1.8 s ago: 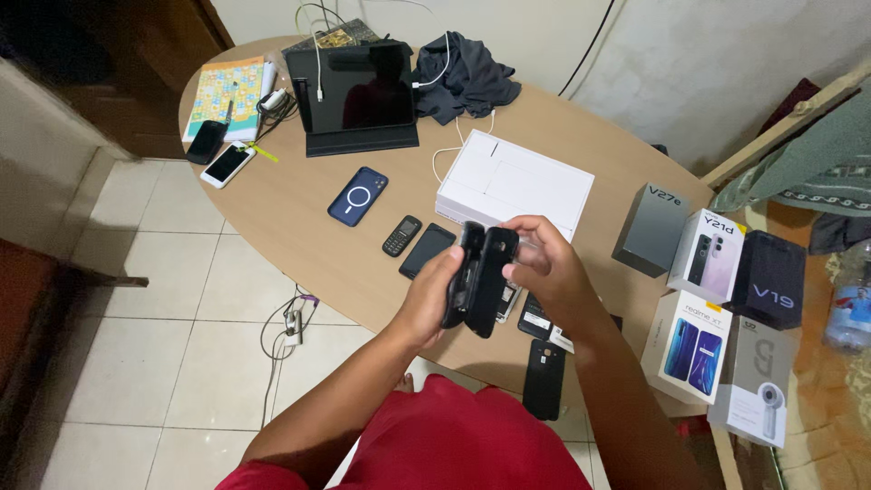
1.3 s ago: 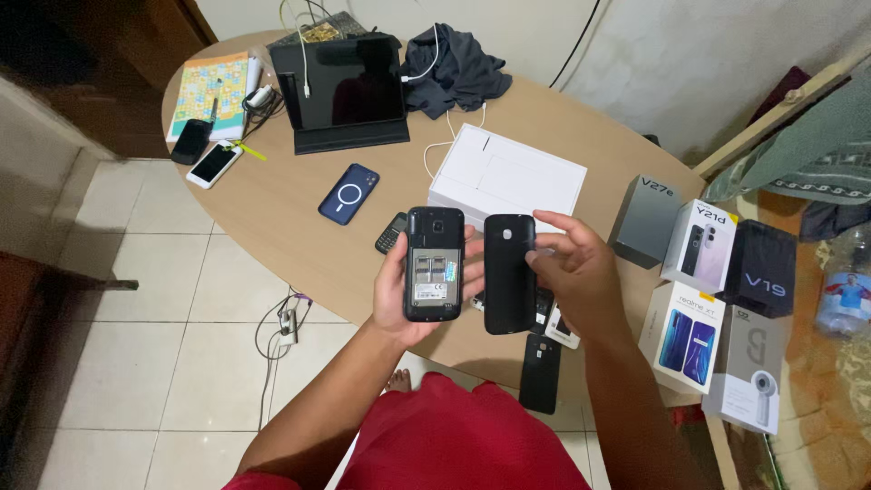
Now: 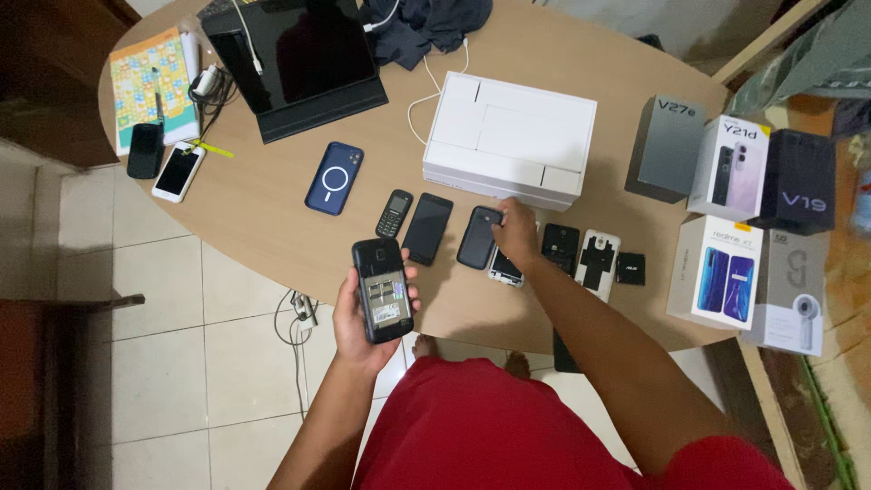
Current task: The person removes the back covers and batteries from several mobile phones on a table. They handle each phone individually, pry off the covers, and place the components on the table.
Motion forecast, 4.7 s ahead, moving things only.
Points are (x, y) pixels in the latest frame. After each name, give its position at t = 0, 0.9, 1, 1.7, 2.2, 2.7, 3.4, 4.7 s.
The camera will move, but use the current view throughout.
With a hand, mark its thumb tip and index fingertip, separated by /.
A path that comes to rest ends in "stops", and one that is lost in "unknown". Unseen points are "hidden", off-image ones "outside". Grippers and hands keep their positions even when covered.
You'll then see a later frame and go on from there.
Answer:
black smartphone body: (382, 289) (448, 281) (464, 283) (471, 285) (471, 294) (457, 325) stops
red-backed smartphone: (427, 229) (427, 229) (427, 229) (427, 229) (427, 229) (433, 229) (496, 281) (459, 241)
left hand: (350, 269)/(400, 251) (459, 299)/(432, 265) (471, 302)/(446, 259) (478, 303)/(460, 265) (473, 301)/(451, 264) (448, 256)/(417, 223) (435, 294)/(513, 280) (471, 276)/(428, 232)
right hand: (494, 225)/(501, 210) (518, 309)/(510, 294) (514, 324)/(507, 308) (529, 334)/(525, 307) (524, 332)/(519, 309) (524, 340)/(526, 323) (493, 359)/(484, 289) (465, 261)/(478, 227)

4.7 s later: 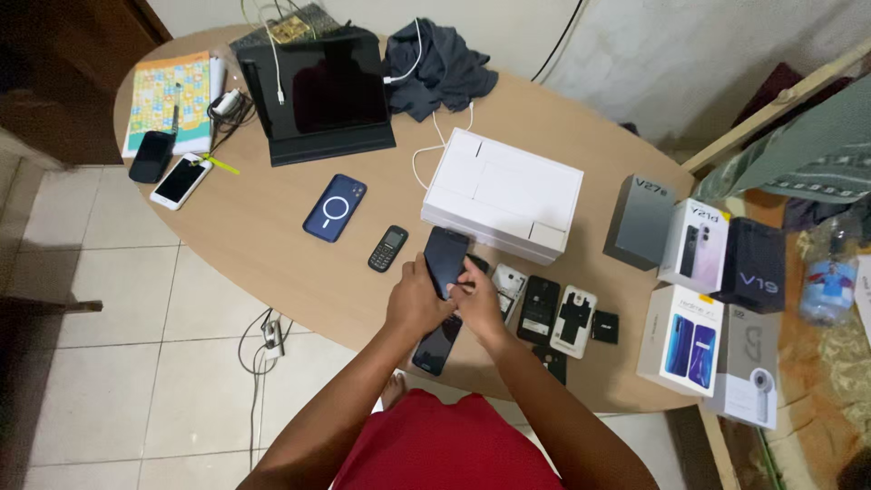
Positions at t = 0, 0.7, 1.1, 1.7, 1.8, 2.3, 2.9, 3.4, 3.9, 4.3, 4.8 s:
red-backed smartphone: (446, 263) (427, 249) (428, 262) stops
small black keypad phone: (388, 248) (388, 248) (393, 247) (497, 299) (509, 309) (533, 340) (558, 353) (538, 367) (529, 352) (509, 331) (493, 321)
left hand: (454, 298)/(417, 253) (428, 281)/(418, 256) (396, 261)/(384, 238) (456, 279)/(520, 272) (465, 292)/(527, 281) (489, 323)/(520, 285) (530, 386)/(535, 315) (525, 413)/(546, 302) (494, 313)/(541, 290) (486, 276)/(525, 280) (477, 268)/(509, 282)
right hand: (448, 285)/(462, 256) (424, 278)/(435, 264) (433, 309)/(434, 291) (492, 304)/(532, 269) (498, 318)/(541, 284) (532, 321)/(553, 281) (579, 313)/(597, 282) (528, 356)/(559, 317) (504, 352)/(545, 299) (496, 328)/(523, 275) (482, 321)/(508, 270)

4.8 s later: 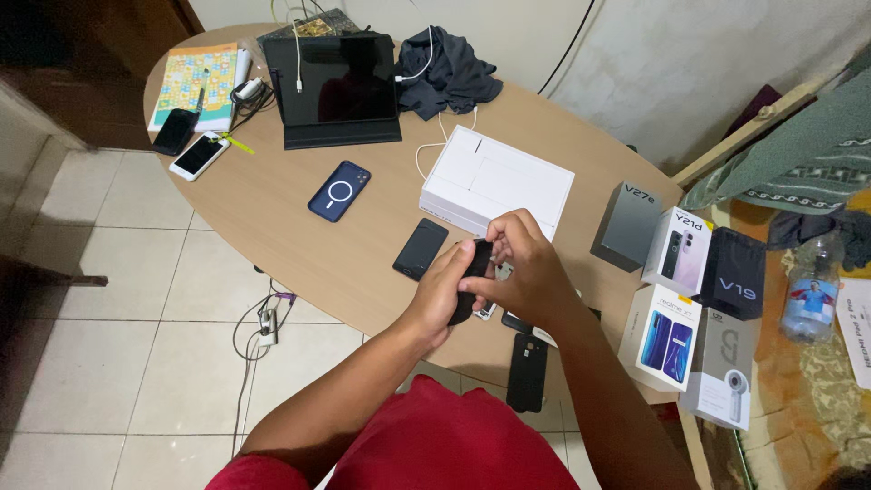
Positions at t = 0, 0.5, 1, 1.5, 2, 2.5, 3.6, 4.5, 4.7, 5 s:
left hand: (462, 240)/(491, 257) (471, 252)/(497, 270) (462, 243)/(485, 250) (466, 246)/(488, 261) (468, 251)/(487, 270) (465, 246)/(488, 260) (473, 259)/(488, 276) (470, 266)/(492, 268) (469, 269)/(495, 267) (467, 252)/(488, 254)
right hand: (464, 289)/(490, 241) (465, 293)/(500, 256) (460, 280)/(488, 240) (464, 272)/(484, 250) (468, 273)/(487, 251) (467, 267)/(488, 242) (489, 252)/(486, 245) (509, 264)/(513, 258) (502, 270)/(507, 268) (491, 262)/(486, 260)

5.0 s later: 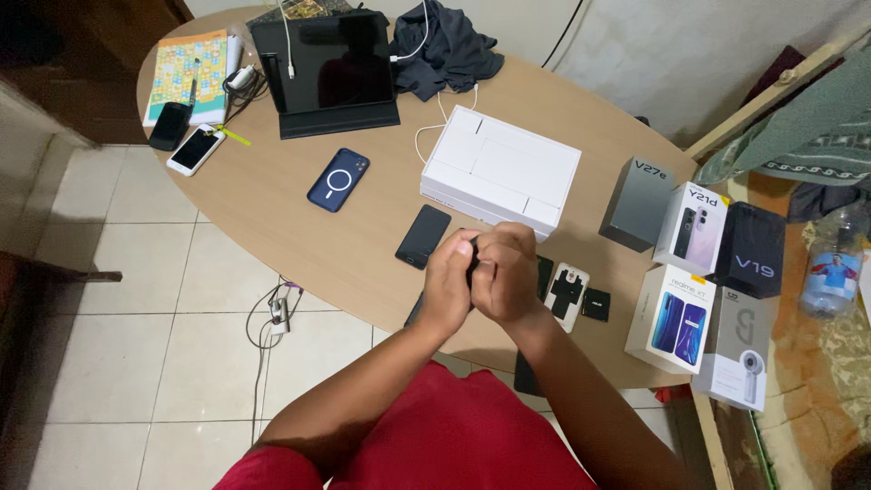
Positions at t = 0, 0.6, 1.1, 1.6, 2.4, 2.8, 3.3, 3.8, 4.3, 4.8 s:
right hand: (491, 253)/(485, 253) (495, 242)/(490, 224) (495, 240)/(493, 233) (493, 240)/(488, 220) (487, 249)/(489, 235) (479, 249)/(483, 238) (488, 232)/(482, 216) (477, 228)/(473, 226) (475, 227)/(478, 236) (475, 224)/(480, 231)

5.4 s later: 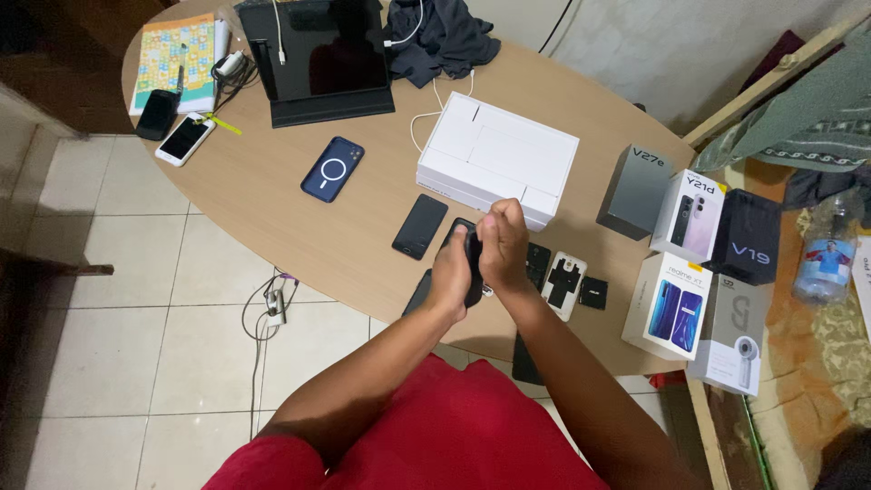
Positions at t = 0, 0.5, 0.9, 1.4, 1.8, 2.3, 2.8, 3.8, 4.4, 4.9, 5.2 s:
small black keypad phone: (472, 269) (481, 258) (486, 266) (477, 270) (479, 274) (477, 272) (475, 273) (471, 281) (482, 252) (443, 264) (444, 248)
left hand: (456, 224)/(482, 242) (473, 213)/(472, 214) (512, 288)/(477, 237) (500, 240)/(466, 231) (493, 235)/(470, 231) (486, 233)/(464, 230) (487, 239)/(460, 235) (480, 242)/(459, 245) (467, 255)/(475, 206) (423, 271)/(473, 245) (434, 253)/(469, 243)
right hand: (488, 214)/(484, 224) (506, 251)/(481, 214) (510, 271)/(484, 225) (498, 246)/(468, 223) (526, 253)/(464, 233) (517, 246)/(463, 232) (497, 243)/(464, 265) (479, 244)/(463, 274) (482, 250)/(476, 231) (445, 269)/(466, 232) (449, 251)/(459, 218)

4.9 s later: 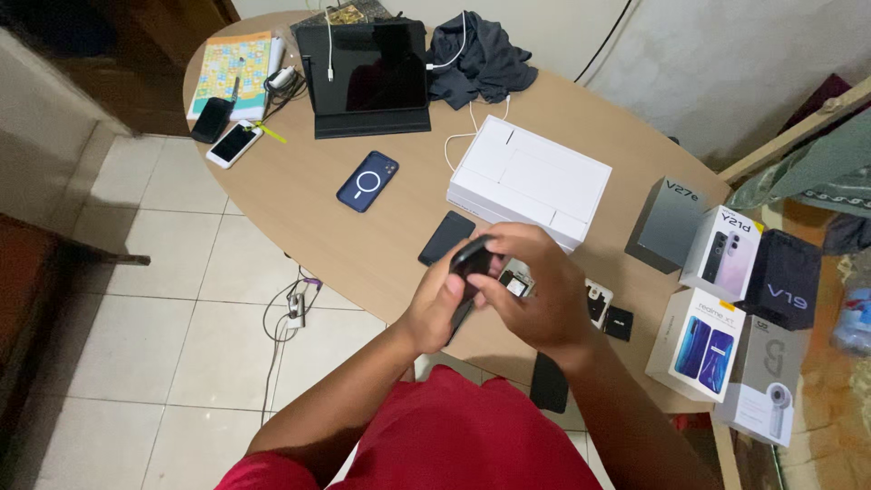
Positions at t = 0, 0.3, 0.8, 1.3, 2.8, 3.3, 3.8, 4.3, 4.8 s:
small black keypad phone: (470, 271) (472, 257) (483, 267) (494, 276) (493, 271) (497, 277) (490, 287) stops
left hand: (451, 275)/(499, 257) (461, 260)/(494, 255) (468, 250)/(506, 254) (485, 255)/(509, 282) (478, 253)/(507, 272) (489, 249)/(503, 270) (480, 261)/(498, 274) stops
right hand: (471, 277)/(496, 241) (477, 259)/(490, 228) (493, 235)/(495, 229) (509, 216)/(500, 227) (509, 217)/(508, 217) (515, 222)/(510, 230) (500, 237)/(495, 239) stops

